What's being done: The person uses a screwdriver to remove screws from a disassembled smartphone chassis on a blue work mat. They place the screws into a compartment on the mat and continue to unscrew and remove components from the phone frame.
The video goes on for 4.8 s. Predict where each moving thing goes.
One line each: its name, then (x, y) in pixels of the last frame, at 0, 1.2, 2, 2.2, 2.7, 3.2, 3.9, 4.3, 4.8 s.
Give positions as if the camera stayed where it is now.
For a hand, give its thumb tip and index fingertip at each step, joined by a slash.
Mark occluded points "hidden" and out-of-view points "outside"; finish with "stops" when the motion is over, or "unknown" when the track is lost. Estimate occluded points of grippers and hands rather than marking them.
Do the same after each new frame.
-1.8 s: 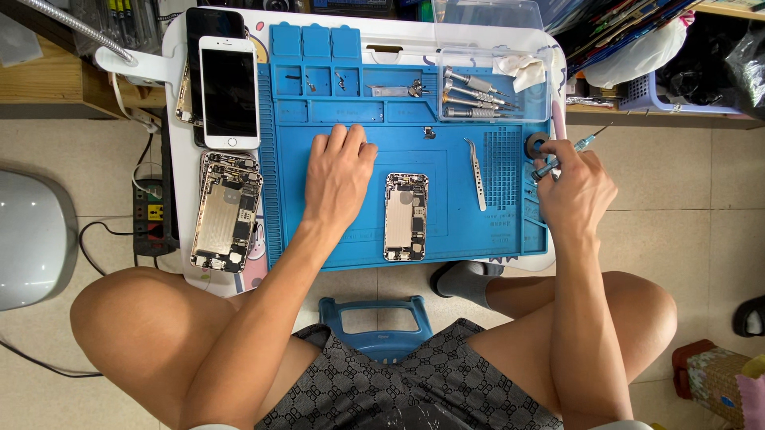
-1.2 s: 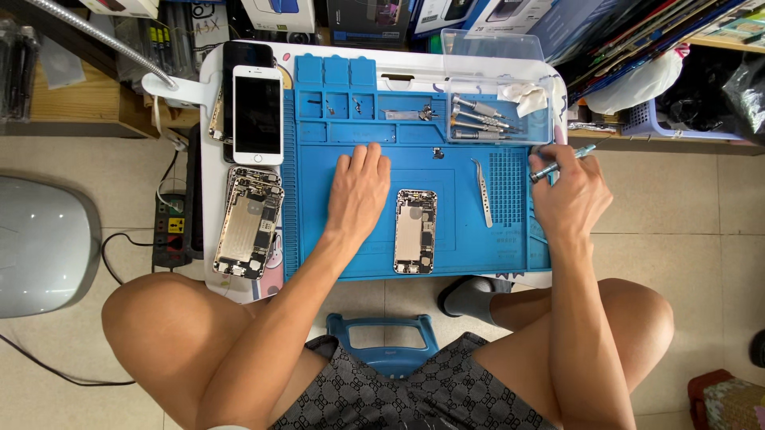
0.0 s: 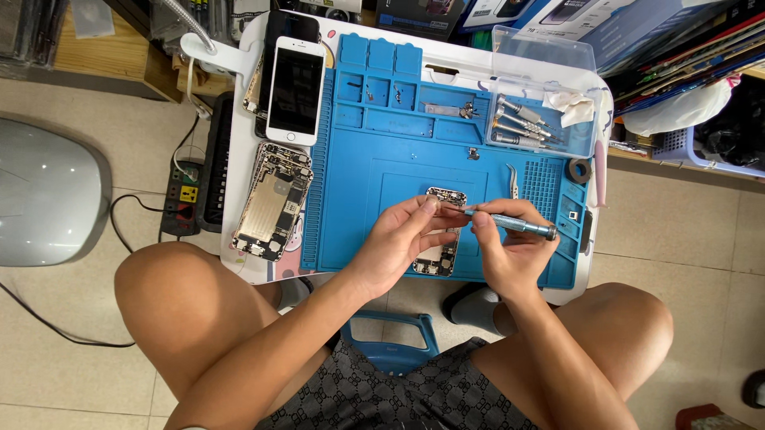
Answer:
blue metal precision screwdriver: (507, 222) (504, 222) (504, 220) (508, 216) (502, 197) (499, 198) (486, 191) (476, 192) (470, 196)
left hand: (435, 201)/(447, 208) (441, 203)/(453, 206) (439, 204)/(451, 205) (438, 202)/(450, 204) (446, 206)/(449, 194) (447, 209)/(449, 199) (429, 227)/(432, 200) stops
right hand: (477, 211)/(482, 211) (474, 212)/(480, 210) (473, 210)/(477, 208) (479, 207)/(482, 206) (487, 187)/(482, 196) (483, 190)/(480, 196) (465, 186)/(468, 190) (457, 189)/(459, 194) (453, 192)/(455, 196)

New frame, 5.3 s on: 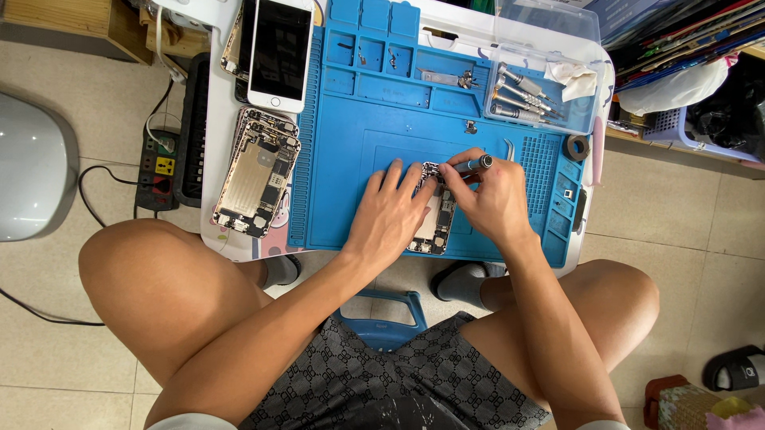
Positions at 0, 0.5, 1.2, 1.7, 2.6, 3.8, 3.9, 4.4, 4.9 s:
blue metal precision screwdriver: (466, 167) (462, 152) (465, 158) stops
right hand: (446, 165)/(451, 169) (442, 157)/(471, 118) (453, 148)/(451, 150) (454, 153)/(463, 159) (455, 157)/(455, 158) (456, 152)/(454, 153) (453, 153)/(457, 156) (456, 150)/(456, 155) (459, 155)/(455, 146)

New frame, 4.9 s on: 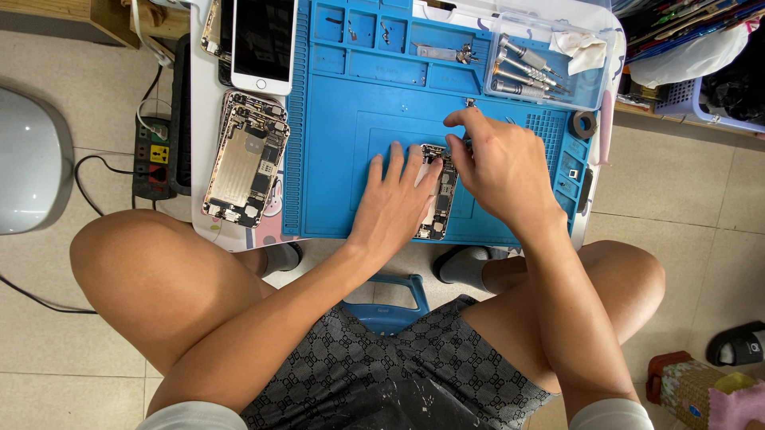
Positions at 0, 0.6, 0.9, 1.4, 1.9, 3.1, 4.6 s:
right hand: (457, 135)/(453, 126) (451, 142)/(452, 133) (447, 135)/(448, 135) (453, 133)/(454, 134) (454, 137)/(449, 133) (454, 138)/(451, 131) (452, 144)/(459, 144)

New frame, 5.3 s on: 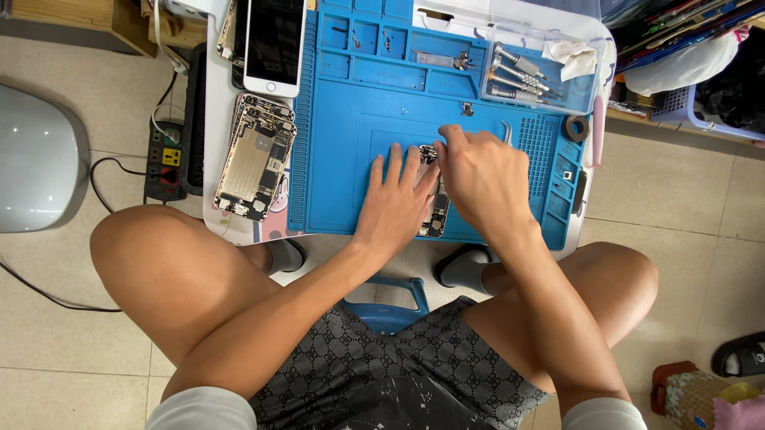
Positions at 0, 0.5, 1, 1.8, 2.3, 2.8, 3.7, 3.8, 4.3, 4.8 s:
blue metal precision screwdriver: hidden hidden (483, 155) (524, 174) (557, 157) (542, 158) (526, 153) (526, 150) (523, 146) (508, 140)
left hand: (432, 198)/(434, 166) (432, 198)/(433, 165) (430, 199)/(433, 163) (431, 198)/(433, 160) (402, 127)/(399, 126) (400, 107)/(402, 109) (391, 101)/(393, 111) (389, 104)/(390, 114) (397, 104)/(399, 114) (395, 117)/(398, 123)
right hand: (445, 143)/(448, 138) (443, 141)/(451, 146) (481, 146)/(481, 135) (512, 169)/(518, 159) (555, 144)/(555, 153) (537, 145)/(538, 154) (519, 141)/(522, 148) (518, 137)/(520, 145) (515, 133)/(517, 139) (501, 129)/(505, 137)

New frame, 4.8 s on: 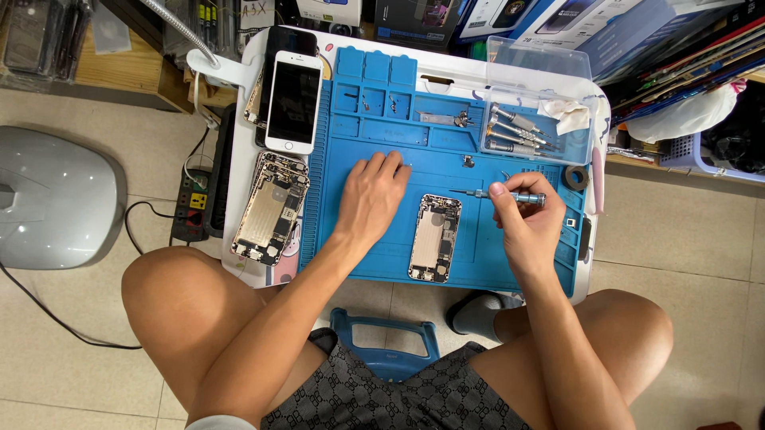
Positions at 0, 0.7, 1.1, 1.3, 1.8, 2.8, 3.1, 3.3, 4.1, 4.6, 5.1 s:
blue metal precision screwdriver: (503, 196) (460, 182) (463, 176) (450, 182) (445, 182) (447, 187) (450, 186) (473, 187) (500, 224) (493, 226) (490, 226)
left hand: (399, 172)/(402, 177) (407, 195)/(403, 164) (414, 202)/(400, 169) (410, 200)/(397, 171) (405, 204)/(396, 175) (401, 192)/(399, 186) (405, 190)/(401, 191) (409, 193)/(406, 195) (430, 220)/(434, 223) (427, 219)/(429, 225) (427, 220)/(427, 226)
right hand: (495, 186)/(500, 193) (448, 178)/(451, 172) (457, 168)/(448, 170) (433, 175)/(435, 172) (428, 173)/(429, 172) (435, 180)/(430, 186) (438, 178)/(433, 185) (468, 177)/(453, 182) (479, 212)/(474, 220) (470, 218)/(468, 225) (463, 218)/(461, 224)

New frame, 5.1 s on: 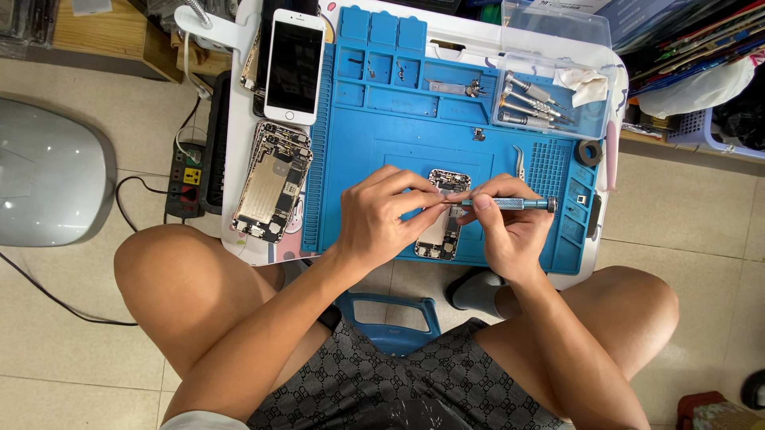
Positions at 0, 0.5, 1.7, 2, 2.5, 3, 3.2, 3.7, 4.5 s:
blue metal precision screwdriver: (507, 203) (504, 203) (511, 161) (486, 165) (469, 169) (463, 168) stops
left hand: (440, 197)/(439, 203) (438, 196)/(439, 203) (439, 229)/(439, 195) (442, 232)/(436, 190) stops
right hand: (479, 195)/(474, 201) (478, 194)/(474, 201) (490, 156)/(483, 159) (466, 163)/(465, 164) (449, 168)/(452, 171) (444, 166)/(448, 167) (443, 167)/(448, 168) stops

